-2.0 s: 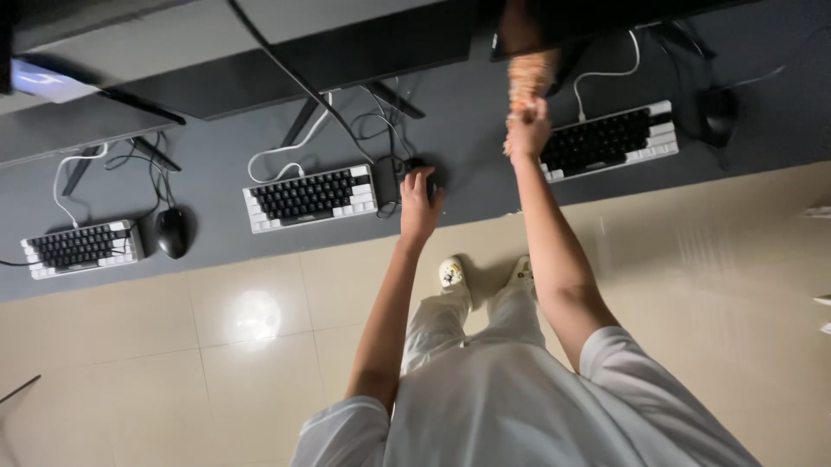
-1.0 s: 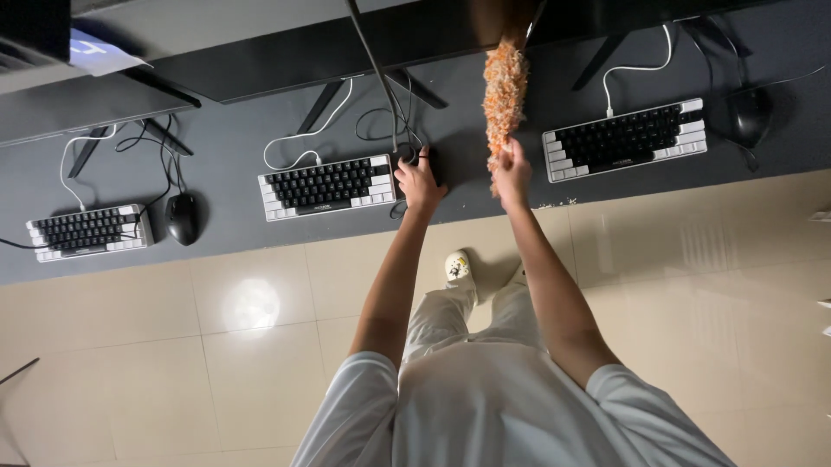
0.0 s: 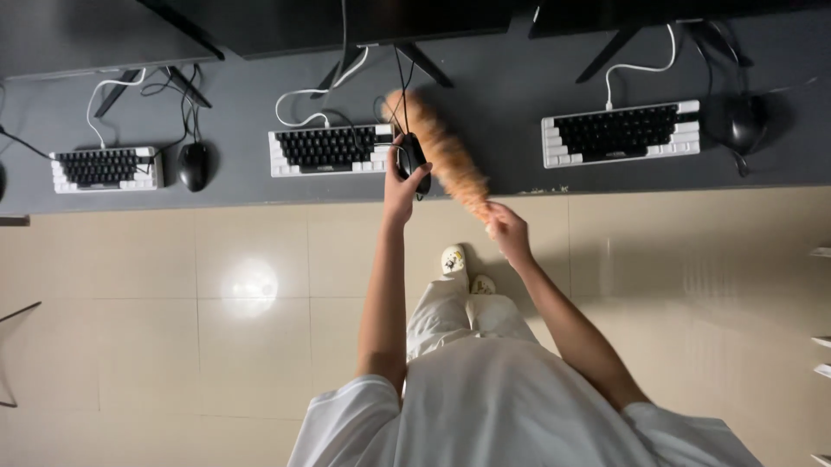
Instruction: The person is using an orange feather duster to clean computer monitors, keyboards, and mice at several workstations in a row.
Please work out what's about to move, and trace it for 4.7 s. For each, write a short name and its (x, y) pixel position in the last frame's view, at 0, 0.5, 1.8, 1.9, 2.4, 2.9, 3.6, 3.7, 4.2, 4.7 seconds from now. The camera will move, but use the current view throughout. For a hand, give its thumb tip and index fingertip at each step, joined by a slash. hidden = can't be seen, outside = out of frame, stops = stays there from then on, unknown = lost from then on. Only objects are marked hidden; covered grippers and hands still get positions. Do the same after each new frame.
orange feather duster: (441, 156) (488, 188) (511, 175) (461, 182) (357, 182) (320, 181) (411, 180) (399, 182) (334, 109) (301, 103)
black wired mouse: (413, 162) (437, 172) (461, 166) stops
black and white keyboard: (332, 150) (332, 150) (332, 150) (332, 150) (340, 155) (338, 153) (332, 148) (325, 143) (302, 150) (305, 150)
left hand: (427, 168)/(403, 137) (457, 181)/(423, 152) (406, 200)/(405, 174) (380, 198)/(380, 175) (297, 172)/(280, 153) (298, 172)/(266, 134) (316, 181)/(304, 124) (309, 184)/(290, 128) (282, 195)/(250, 137) (286, 198)/(252, 141)
right hand: (491, 214)/(488, 202) (534, 261)/(530, 247) (430, 260)/(431, 255) (396, 273)/(399, 260) (355, 266)/(356, 254) (343, 255)/(349, 242) (396, 248)/(405, 242) (380, 253)/(389, 243) (362, 204)/(360, 206) (361, 185)/(360, 190)

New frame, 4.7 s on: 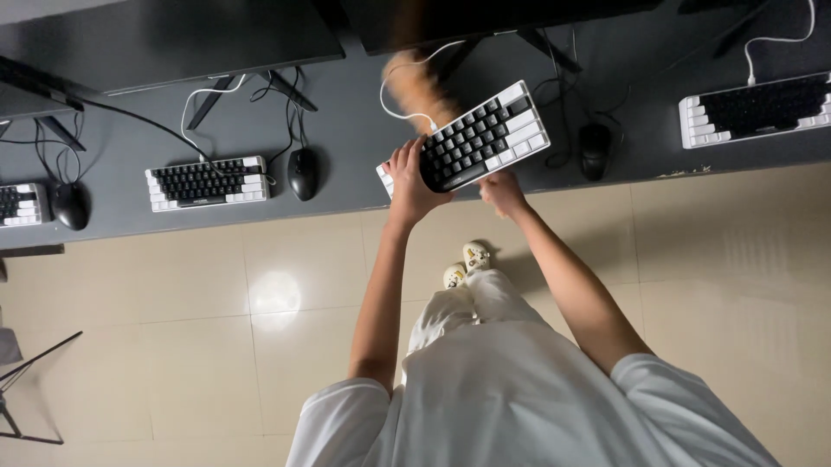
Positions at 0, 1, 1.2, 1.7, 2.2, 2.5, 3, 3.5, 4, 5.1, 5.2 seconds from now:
orange feather duster: (423, 99) (384, 165) (375, 163) (377, 107) (429, 87) (388, 88) (315, 90) (343, 85) (351, 83) (338, 226) (341, 243)
black and white keyboard: (465, 144) (481, 149) stops
black wired mouse: (304, 173) (304, 173) (304, 173) (304, 173) (304, 173) (304, 173) (301, 168) (308, 168) (272, 166) (283, 181) (289, 179)
left hand: (451, 196)/(424, 137) (472, 179)/(466, 123) (466, 172)/(458, 116) (438, 155)/(428, 115) (332, 169)/(325, 147) (316, 172)/(309, 153) (305, 176)/(265, 149) (313, 188)/(271, 142) (276, 174)/(228, 150) (296, 192)/(249, 175) (304, 191)/(258, 171)
right hand: (485, 179)/(486, 185) (446, 220)/(441, 202) (438, 219)/(433, 201) (408, 187)/(405, 190) (418, 132)/(421, 121) (394, 118)/(395, 106) (338, 119)/(339, 103) (350, 122)/(351, 105) (351, 121)/(353, 103) (388, 249)/(379, 243) (401, 255)/(391, 250)

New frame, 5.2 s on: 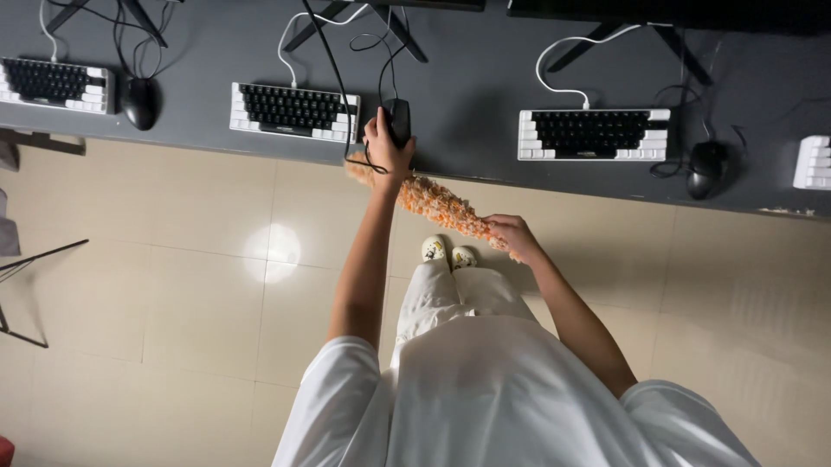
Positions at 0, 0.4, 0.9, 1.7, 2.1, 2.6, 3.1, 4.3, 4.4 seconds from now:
orange feather duster: (431, 202) (498, 140) (460, 154) (385, 146) (346, 115) (315, 88) (339, 103) (381, 50) (333, 44)
black wired mouse: (396, 123) (420, 125) (415, 134) (418, 138) stops
black and white keyboard: (295, 112) (295, 112) (295, 112) (295, 112) (295, 112) (295, 112) (294, 112) (305, 97) (308, 94)
left hand: (413, 139)/(377, 106) (433, 143)/(407, 108) (425, 153)/(400, 117) (277, 220)/(280, 209) (242, 185)/(243, 176) (192, 115)/(189, 100) (261, 131)/(246, 74) (228, 123)/(215, 60) (231, 121)/(217, 57)
right hand: (492, 228)/(481, 221) (526, 217)/(522, 201) (491, 229)/(488, 213) (342, 237)/(344, 226) (343, 207)/(347, 194) (308, 173)/(308, 166) (329, 177)/(336, 165) (352, 136)/(349, 142) (331, 139)/(329, 145)

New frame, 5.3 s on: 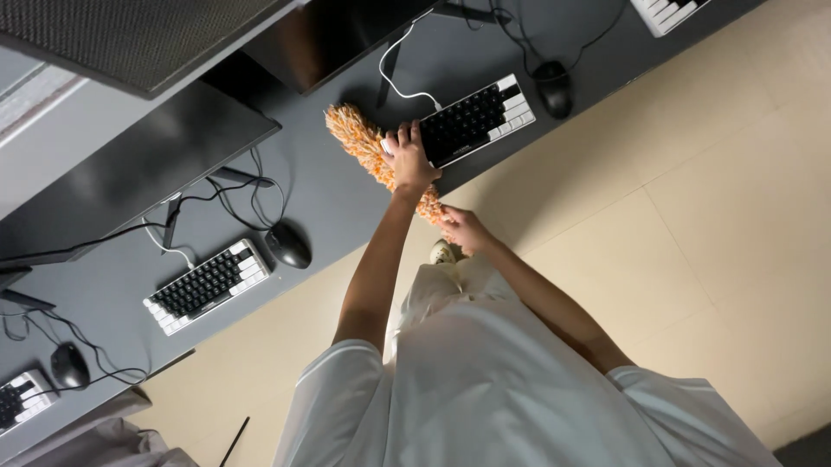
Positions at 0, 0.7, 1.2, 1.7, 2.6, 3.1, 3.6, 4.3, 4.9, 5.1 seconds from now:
orange feather duster: (379, 160) (364, 135) (393, 82) (375, 92) (282, 146) (293, 139) (254, 178) (252, 212) (309, 288) (287, 274)
black and white keyboard: (461, 125) (469, 118) (479, 128) stops
black wired mouse: (288, 245) (288, 245) (288, 245) (288, 245) (266, 244) (257, 260) (240, 281) (239, 281) (291, 255) (307, 237)
left hand: (439, 176)/(415, 120) (454, 145)/(420, 107) (378, 198)/(355, 187) (346, 219)/(329, 213) (294, 254)/(254, 228) (274, 273)/(240, 241) (253, 289)/(214, 260) (259, 288)/(214, 263) (310, 257)/(253, 237) (335, 247)/(282, 217)
right hand: (437, 221)/(431, 209) (435, 193)/(431, 187) (408, 120)/(405, 111) (379, 120)/(374, 104) (297, 171)/(292, 159) (300, 167)/(298, 151) (292, 209)/(282, 194) (322, 241)/(314, 231) (359, 312)/(354, 299) (357, 319)/(353, 305)

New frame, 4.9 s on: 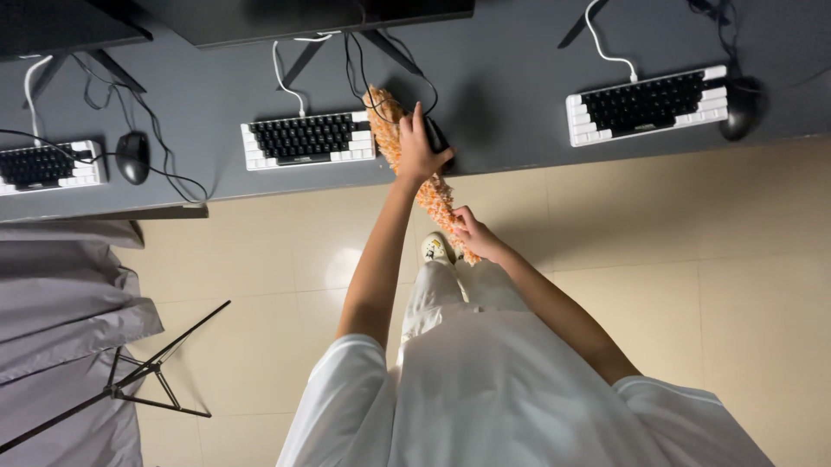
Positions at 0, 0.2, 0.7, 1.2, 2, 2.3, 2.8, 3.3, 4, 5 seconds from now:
orange feather duster: (418, 184) (407, 160) (401, 153) (371, 153) (375, 142) (406, 129) (316, 175) (315, 85) (208, 156) (240, 100)
black and white keyboard: (309, 140) (309, 140) (309, 140) (309, 140) (307, 140) (314, 140) (295, 133) (299, 142) (344, 151) (341, 152)
left hand: (453, 149)/(416, 101) (467, 155)/(439, 100) (462, 156)/(439, 107) (345, 158)/(328, 133) (294, 170)/(269, 121) (298, 171)/(283, 113) (276, 179)/(243, 123) (279, 183)/(248, 124) (328, 183)/(317, 124) (231, 154)/(217, 132)
right hand: (455, 228)/(454, 214) (451, 234)/(451, 219) (441, 228)/(441, 212) (391, 230)/(394, 214) (390, 230)/(393, 213) (405, 212)/(411, 196) (346, 230)/(346, 217) (329, 175)/(330, 168) (259, 219)/(262, 200) (286, 159)/(284, 141)

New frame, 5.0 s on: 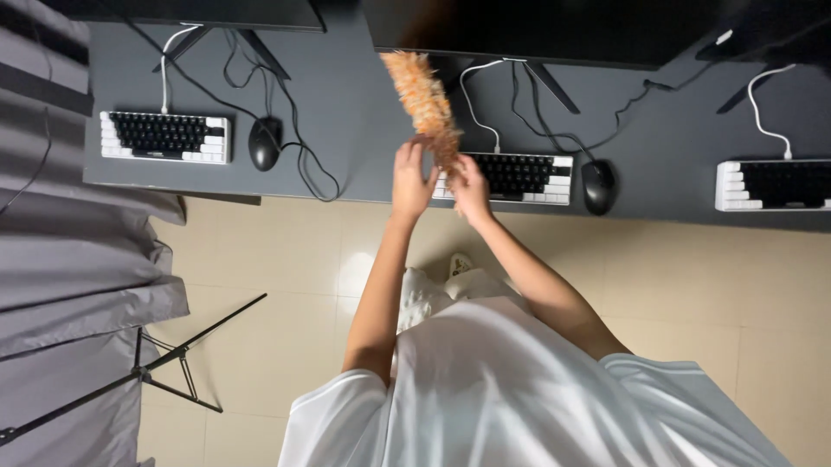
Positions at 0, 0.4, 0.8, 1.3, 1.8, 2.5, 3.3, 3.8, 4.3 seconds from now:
orange feather duster: (423, 106) (366, 104) (444, 87) (371, 62) (308, 64) (337, 69) (321, 125) (245, 212) (213, 174)
black wired mouse: (265, 143) (265, 143) (265, 143) (265, 143) (265, 143) (269, 130) (229, 121) (302, 144) (293, 146)
loose black cable: (309, 158) (309, 158) (286, 147) (326, 161) (349, 162) (306, 165) (278, 123) (341, 143) (341, 143)
left hand: (436, 163)/(431, 139) (353, 164)/(349, 149) (314, 165)/(319, 155) (281, 171)/(279, 169) (304, 170)/(297, 169) (273, 145)/(246, 118) (198, 125)/(196, 107) (311, 157)/(283, 128) (297, 162)/(277, 125)
right hand: (453, 173)/(453, 154) (419, 161)/(419, 144) (425, 120)/(440, 104) (370, 112)/(380, 94) (331, 106)/(327, 87) (349, 134)/(351, 114) (354, 209)/(347, 188) (332, 247)/(321, 238) (295, 236)/(286, 221)

